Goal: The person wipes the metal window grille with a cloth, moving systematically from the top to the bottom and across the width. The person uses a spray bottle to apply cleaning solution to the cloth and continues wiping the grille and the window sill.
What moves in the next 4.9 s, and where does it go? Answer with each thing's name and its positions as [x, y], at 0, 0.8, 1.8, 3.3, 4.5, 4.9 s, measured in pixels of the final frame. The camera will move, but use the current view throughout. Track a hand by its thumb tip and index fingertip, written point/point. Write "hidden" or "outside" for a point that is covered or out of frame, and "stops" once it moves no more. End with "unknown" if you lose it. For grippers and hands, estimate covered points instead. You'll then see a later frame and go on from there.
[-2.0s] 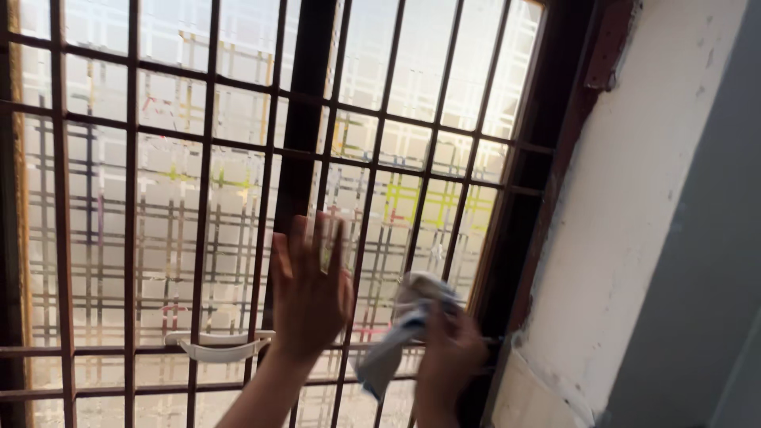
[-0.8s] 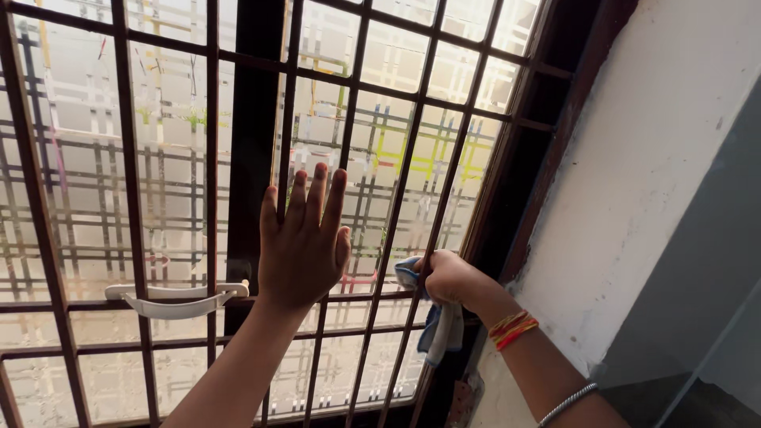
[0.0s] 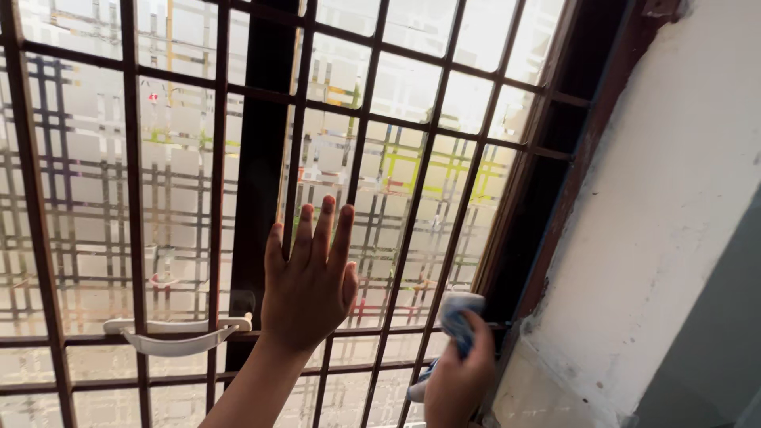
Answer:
blue and white checked cloth: [455, 326] [411, 337] [391, 347] [457, 291] [459, 303] [477, 341]
left hand: [346, 260]/[344, 205] [347, 260]/[344, 203] [343, 275]/[339, 221] [339, 291]/[337, 246] [352, 271]/[348, 245] [348, 268]/[346, 240]
right hand: [452, 335]/[462, 312] [378, 388]/[398, 326] [393, 378]/[384, 360] [421, 308]/[469, 281] [472, 316]/[479, 288] [462, 345]/[475, 328]

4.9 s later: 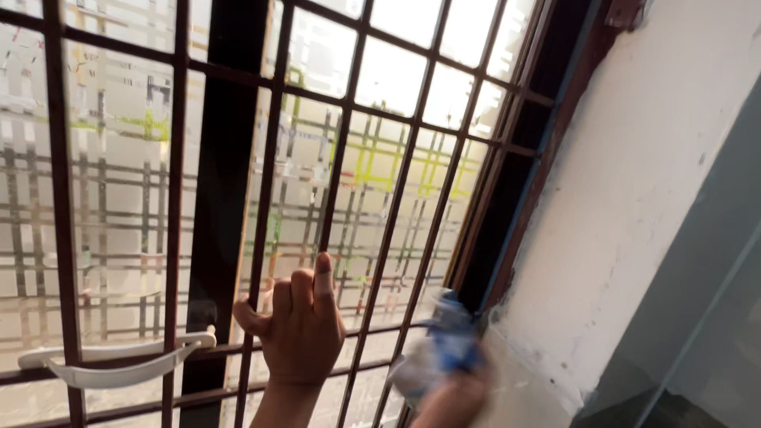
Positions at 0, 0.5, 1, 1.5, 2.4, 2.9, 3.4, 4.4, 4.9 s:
blue and white checked cloth: [440, 347] [412, 336] [392, 361] [446, 404] [341, 365] [320, 364] outside [310, 379] [275, 382]
left hand: [315, 281]/[316, 252] [305, 285]/[305, 249] [303, 284]/[304, 250] [307, 285]/[310, 253] [276, 352]/[287, 306] [238, 349]/[276, 305] [246, 352]/[268, 303] [249, 397]/[272, 300] [203, 359]/[271, 302]
right hand: [425, 352]/[437, 334] [384, 356]/[402, 346] [374, 340]/[371, 340] [461, 395]/[492, 390] [337, 373]/[336, 351] [293, 403]/[315, 352] [289, 366]/[282, 365] [292, 389]/[300, 359] [246, 415]/[256, 365]

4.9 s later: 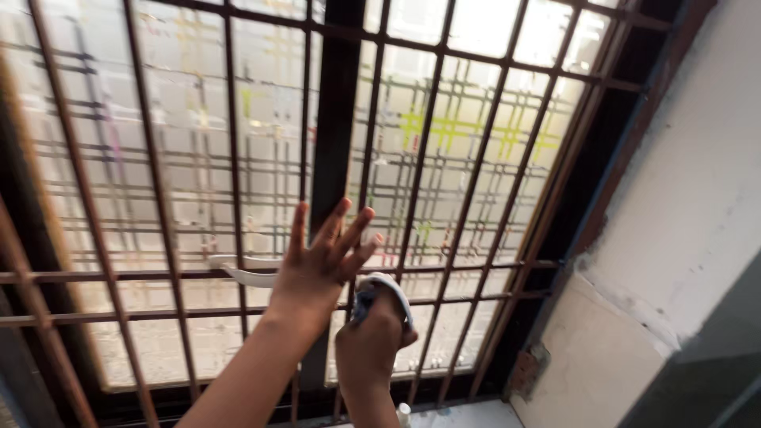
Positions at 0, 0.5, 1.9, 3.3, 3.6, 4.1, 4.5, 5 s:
blue and white checked cloth: [380, 300] [360, 346] [373, 289] [396, 326] [444, 310] [414, 289] [418, 298] [398, 332]
left hand: [328, 276]/[376, 235] [329, 272]/[374, 233] [323, 279]/[366, 240] [318, 279]/[361, 240] [318, 276]/[363, 237] [321, 275]/[362, 240] [338, 290]/[358, 249] [335, 298]/[364, 250]
right hand: [361, 321]/[366, 285] [341, 290]/[343, 296] [363, 331]/[372, 296] [402, 343]/[404, 307] [427, 329]/[440, 301] [400, 321]/[399, 298] [398, 314]/[398, 312] [398, 324]/[402, 316]

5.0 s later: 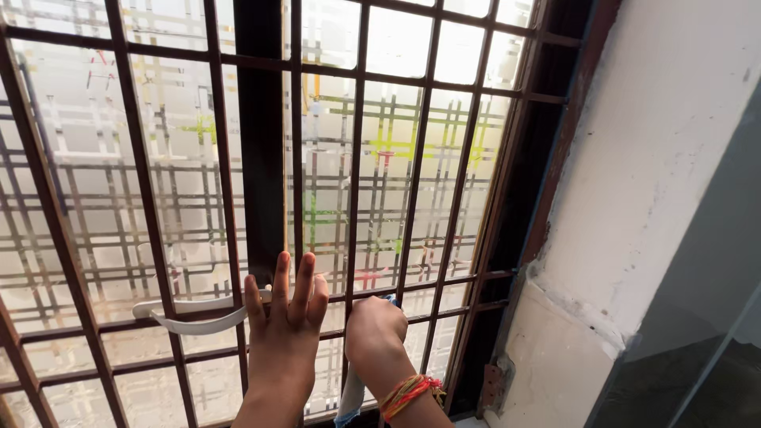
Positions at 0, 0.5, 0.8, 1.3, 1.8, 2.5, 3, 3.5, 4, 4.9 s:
blue and white checked cloth: [363, 357] [422, 361] [411, 347] [427, 333] [425, 382] [416, 383] [436, 344] [440, 341] [425, 404] [438, 365]
left hand: [291, 329]/[318, 274] [288, 332]/[316, 280] [288, 327]/[316, 280] [298, 333]/[318, 285] [360, 311]/[331, 281] [342, 312]/[331, 283] [340, 314]/[329, 284] [340, 317]/[330, 286] [341, 318]/[328, 290] [336, 322]/[326, 290]
right hand: [362, 348]/[366, 340] [412, 390]/[426, 361] [395, 384]/[389, 352] [388, 366]/[398, 324] [393, 392]/[416, 358] [386, 399]/[387, 357] [398, 337]/[401, 325] [395, 332]/[410, 316] [417, 365]/[423, 363] [412, 340]/[417, 335]

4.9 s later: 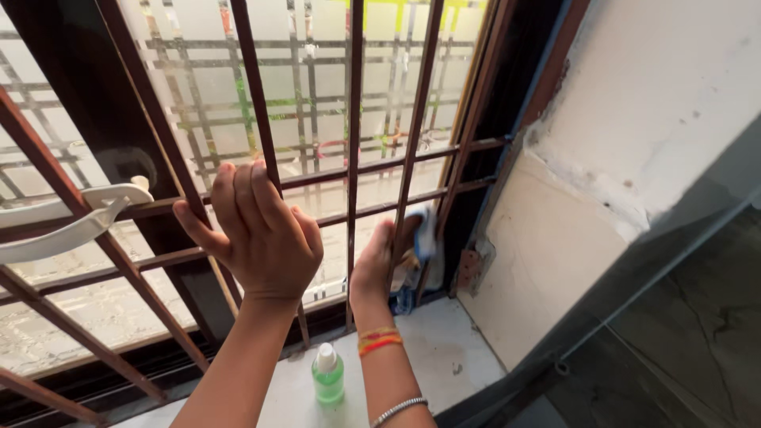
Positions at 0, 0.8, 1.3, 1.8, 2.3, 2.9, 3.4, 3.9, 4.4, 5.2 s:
blue and white checked cloth: [416, 252] [363, 293] [363, 232] [322, 261] [322, 259] [319, 306] [321, 277] [323, 287] [323, 269] [331, 304]
small green spray bottle: [328, 376] [328, 376] [328, 376] [328, 376] [328, 376] [299, 396] [197, 399] [214, 405] stops
left hand: [278, 211]/[257, 169] [289, 206]/[260, 165] [286, 213]/[252, 169] [257, 239]/[247, 181] [276, 272]/[266, 226] [298, 367]/[289, 338] [205, 387]/[195, 356] [255, 264]/[262, 202] [247, 241]/[255, 228] [232, 245]/[254, 233]
right hand: [387, 227]/[394, 220] [363, 265]/[354, 260] [354, 259]/[350, 237] [313, 282]/[302, 256] [326, 292]/[306, 257] [309, 290]/[297, 273] [314, 289]/[308, 254] [329, 287]/[330, 241] [324, 266]/[347, 229] [325, 298]/[321, 276]

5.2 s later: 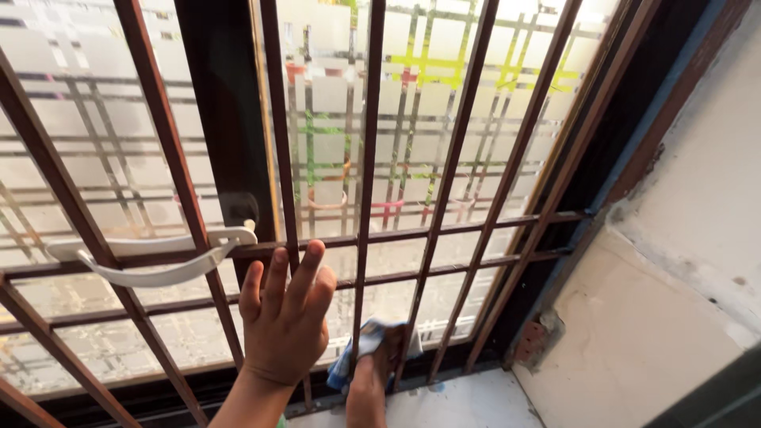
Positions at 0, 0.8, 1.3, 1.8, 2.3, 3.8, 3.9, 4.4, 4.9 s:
blue and white checked cloth: [375, 347] [382, 358] [340, 353] [322, 323] [330, 345] [329, 376] [331, 374] [416, 414] [352, 387]
left hand: [305, 284]/[324, 273] [308, 290]/[314, 261] [297, 299]/[315, 268] [287, 303]/[308, 269] [291, 304]/[310, 272] [294, 305]/[309, 278] [297, 304]/[312, 278] [290, 303]/[308, 275] [265, 314]/[303, 272]
right hand: [370, 341]/[367, 318] [402, 363]/[387, 354] [356, 336]/[359, 341] [325, 335]/[319, 306] [304, 371]/[309, 331] [328, 396]/[327, 405] [330, 396]/[329, 397] [415, 408]/[433, 395] [350, 409]/[367, 351]

